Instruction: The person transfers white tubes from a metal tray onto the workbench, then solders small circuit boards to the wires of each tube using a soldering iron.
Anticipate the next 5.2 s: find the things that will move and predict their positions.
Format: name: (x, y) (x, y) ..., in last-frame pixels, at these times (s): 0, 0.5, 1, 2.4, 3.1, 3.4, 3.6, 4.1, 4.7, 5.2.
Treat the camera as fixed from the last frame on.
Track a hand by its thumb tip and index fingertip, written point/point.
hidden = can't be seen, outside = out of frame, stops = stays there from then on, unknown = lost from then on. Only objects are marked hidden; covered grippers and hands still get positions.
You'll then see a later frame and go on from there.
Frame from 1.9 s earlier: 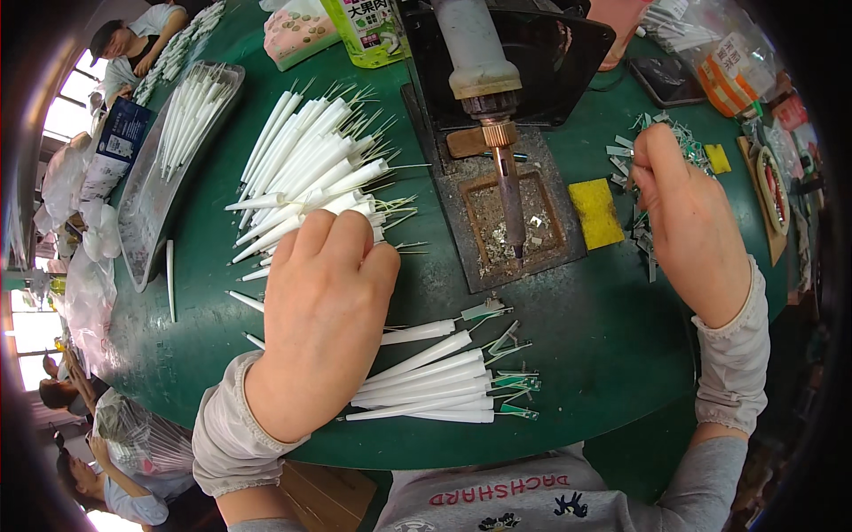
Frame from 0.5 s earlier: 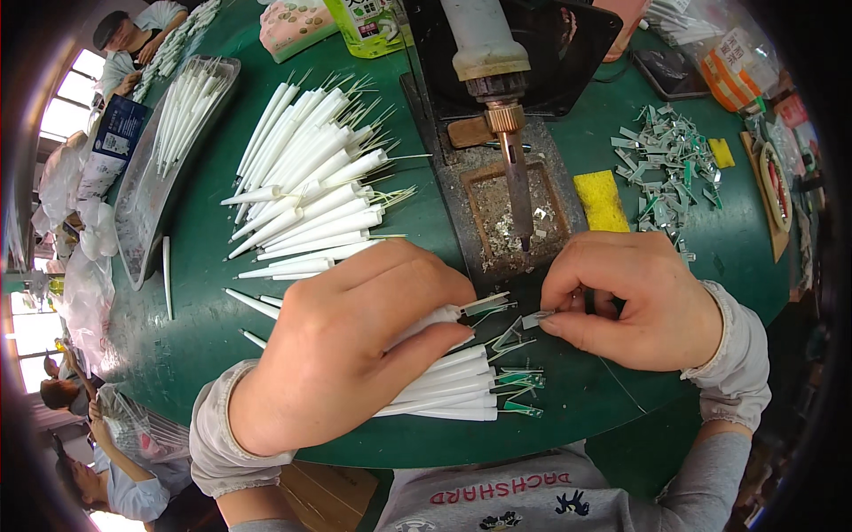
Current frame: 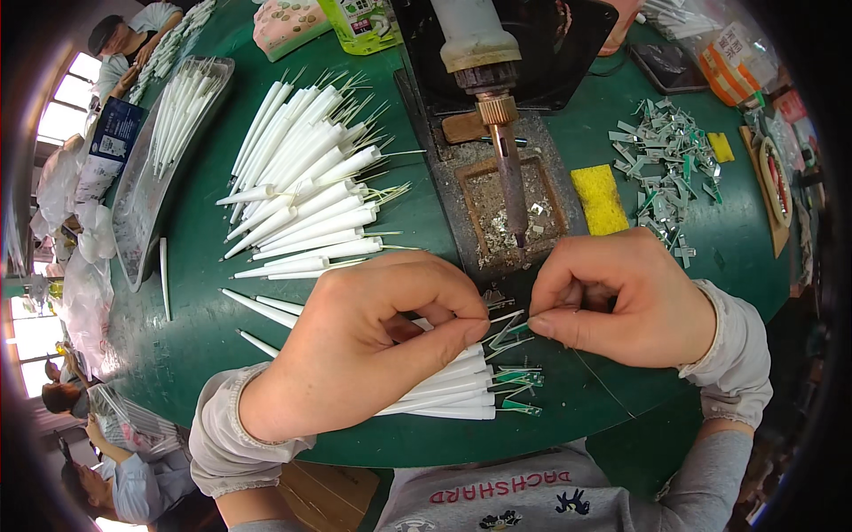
white tapered tube with wires: (423, 325) (439, 341) (439, 344) hidden hidden (394, 358) (397, 357) (404, 356) (412, 354) hidden
small green circuit board: (521, 314) (508, 311) (505, 312) (506, 256) (512, 251) (496, 250) (495, 269) (498, 304) (501, 339) (501, 339)
thin solder wire: (602, 382) (578, 391) (577, 391) (569, 369) (559, 371) (573, 377) hidden hidden hidden (627, 390)
left hand: (465, 340)/(471, 321) (476, 340)/(474, 330) (474, 341)/(472, 332) (480, 278)/(477, 274) (477, 269)/(469, 269) (460, 262)/(452, 265) (464, 286)/(452, 286) (486, 357)/(482, 358) (374, 255)/(383, 242) (451, 337)/(465, 332)
right hand: (552, 325)/(553, 311) (541, 306)/(538, 296) (538, 307)/(538, 298) (535, 272)/(561, 263) (532, 267)/(554, 258) (536, 283)/(553, 284) (590, 238)/(606, 241) (655, 179)/(648, 168) (651, 161)/(648, 146) (571, 327)/(561, 314)

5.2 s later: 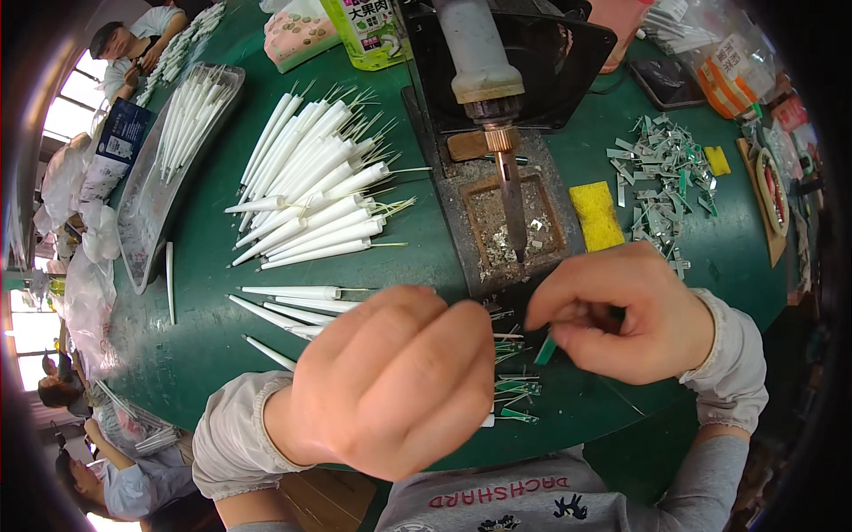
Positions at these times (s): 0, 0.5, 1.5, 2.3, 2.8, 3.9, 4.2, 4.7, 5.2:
white tapered tube with wires: hidden (356, 368) (433, 363) (441, 324) (446, 297) hidden hidden hidden hidden
small green circuit board: (546, 350) (535, 379) (500, 335) (509, 282) (511, 268) (506, 291) hidden hidden hidden
white tapered tube with wires: (296, 291) (296, 291) (296, 291) (296, 291) (296, 291) (296, 291) (296, 291) (296, 291) (349, 276)
thin solder wire: (620, 395) (577, 403) (566, 403) (593, 381) (578, 374) (664, 351) (678, 346) (689, 350) (678, 357)
left hand: (455, 345)/(468, 339) (454, 346)/(475, 367) (477, 368)/(477, 358) (482, 305)/(475, 301) (485, 288)/(482, 284) (476, 303)/(469, 303) (482, 367)/(480, 369) (432, 349)/(435, 336) (354, 286)/(360, 278)
right hand: (567, 335)/(558, 324) (536, 355)/(525, 351) (536, 344)/(534, 329) (552, 302)/(568, 281) (557, 287)/(571, 269) (621, 201)/(626, 198) (648, 207)/(643, 193) (644, 185)/(643, 176) (616, 220)/(635, 206)

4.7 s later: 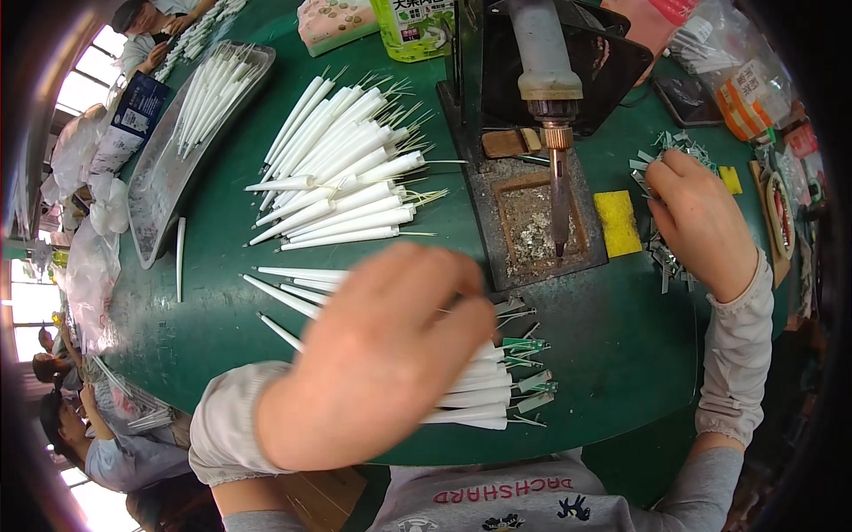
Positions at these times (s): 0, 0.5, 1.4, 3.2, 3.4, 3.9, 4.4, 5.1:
white tapered tube with wires: (306, 274) (381, 260) (473, 336) (469, 305) (481, 291) hidden hidden hidden
small green circuit board: hidden (628, 216) (536, 311) (536, 280) (538, 269) (535, 260) (528, 264) hidden
thin solder wire: (695, 359) (688, 361) (600, 383) (612, 373) (606, 369) (598, 366) (612, 369) (695, 342)
left hand: (457, 339)/(464, 324) (381, 271)/(388, 263) (503, 345)/(499, 334) (506, 304)/(505, 296) (510, 293)/(510, 281) (506, 282)/(504, 277) (493, 278)/(490, 278) (510, 410)/(518, 393)
right hand: (663, 198)/(663, 189) (637, 227)/(656, 216) (567, 319)/(564, 300) (583, 302)/(594, 288) (583, 287)/(592, 278) (578, 283)/(586, 270) (577, 283)/(584, 274) (650, 184)/(655, 173)

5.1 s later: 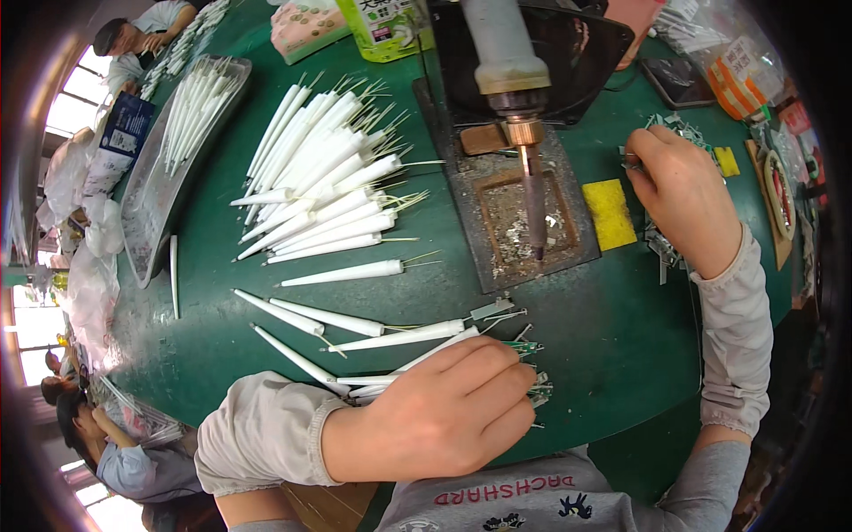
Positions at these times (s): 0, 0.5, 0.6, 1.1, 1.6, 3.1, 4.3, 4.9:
white tapered tube with wires: (349, 273) (283, 282) (284, 284) (410, 317) (425, 341) (452, 296) hidden hidden
small green circuit board: hidden (628, 152) (626, 150) (531, 301) (513, 315) (518, 264) (516, 274) hidden
thin solder wire: (696, 332) (680, 357) (676, 363) (646, 401) (610, 394) (604, 377) (632, 364) (639, 379)
left hand: (504, 415)/(510, 398) (388, 284)/(400, 252) (386, 288)/(400, 261) (446, 336)/(452, 312) (471, 342)/(470, 328) (490, 287)/(488, 283) (485, 288)/(477, 291) (498, 407)/(507, 387)
right hand: (641, 169)/(645, 157) (651, 166)/(649, 151) (646, 167)/(651, 155) (574, 311)/(561, 300) (551, 334)/(548, 308) (572, 282)/(583, 268) (587, 256)/(602, 255) (650, 152)/(646, 145)

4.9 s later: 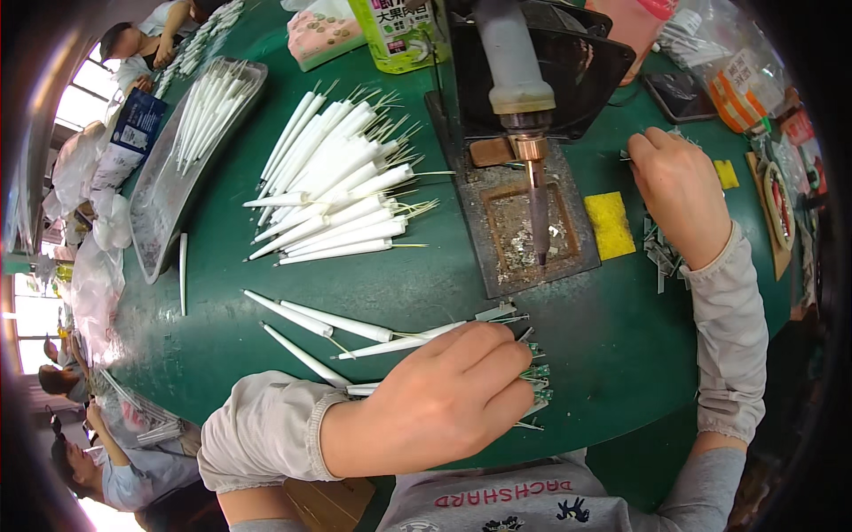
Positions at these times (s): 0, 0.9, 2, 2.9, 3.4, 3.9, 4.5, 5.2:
white tapered tube with wires: hidden hidden (447, 360) (449, 352) (459, 305) hidden hidden hidden
small green circuit board: hidden (546, 293) (517, 332) (518, 329) (522, 277) (516, 270) (515, 272) (508, 294)
thin solder wire: (635, 382) (644, 404) (569, 403) (571, 404) (586, 388) (580, 382) (586, 383) (686, 345)
left hand: (499, 409)/(508, 389) (440, 322)/(466, 308) (490, 364)/(485, 355) (489, 352)/(491, 348) (497, 299)/(496, 295) (493, 295)/(491, 290) (488, 288)/(481, 287) (481, 311)/(479, 307)
right hand: (650, 165)/(646, 158) (578, 291)/(579, 277) (547, 330)/(532, 317) (549, 328)/(543, 317) (557, 299)/(579, 283) (557, 299)/(580, 279) (556, 299)/(571, 290) (662, 187)/(668, 177)

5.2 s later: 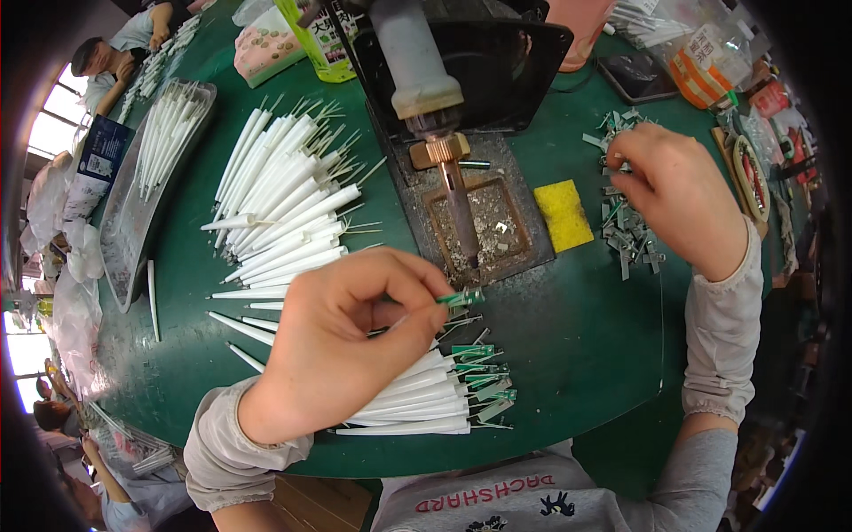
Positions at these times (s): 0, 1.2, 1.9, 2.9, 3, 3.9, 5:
white tapered tube with wires: hidden (337, 306) (408, 381) (407, 360) (406, 359) (414, 367) hidden
small green circuit board: hidden hidden (466, 355) (480, 332) (481, 332) (487, 337) hidden
thin solder wire: (662, 332) (671, 347) (589, 430) (549, 400) (548, 399) (546, 400) (541, 384)
left hand: (435, 316)/(431, 314) (389, 287)/(389, 272) (447, 395)/(455, 381) (456, 360)/(449, 354) stops
right hand: (624, 172)/(630, 161) (623, 181)/(622, 165) (506, 364)/(490, 358) (508, 336)/(519, 329) (507, 341)/(520, 331) (506, 347)/(519, 333) (521, 286)/(538, 264)

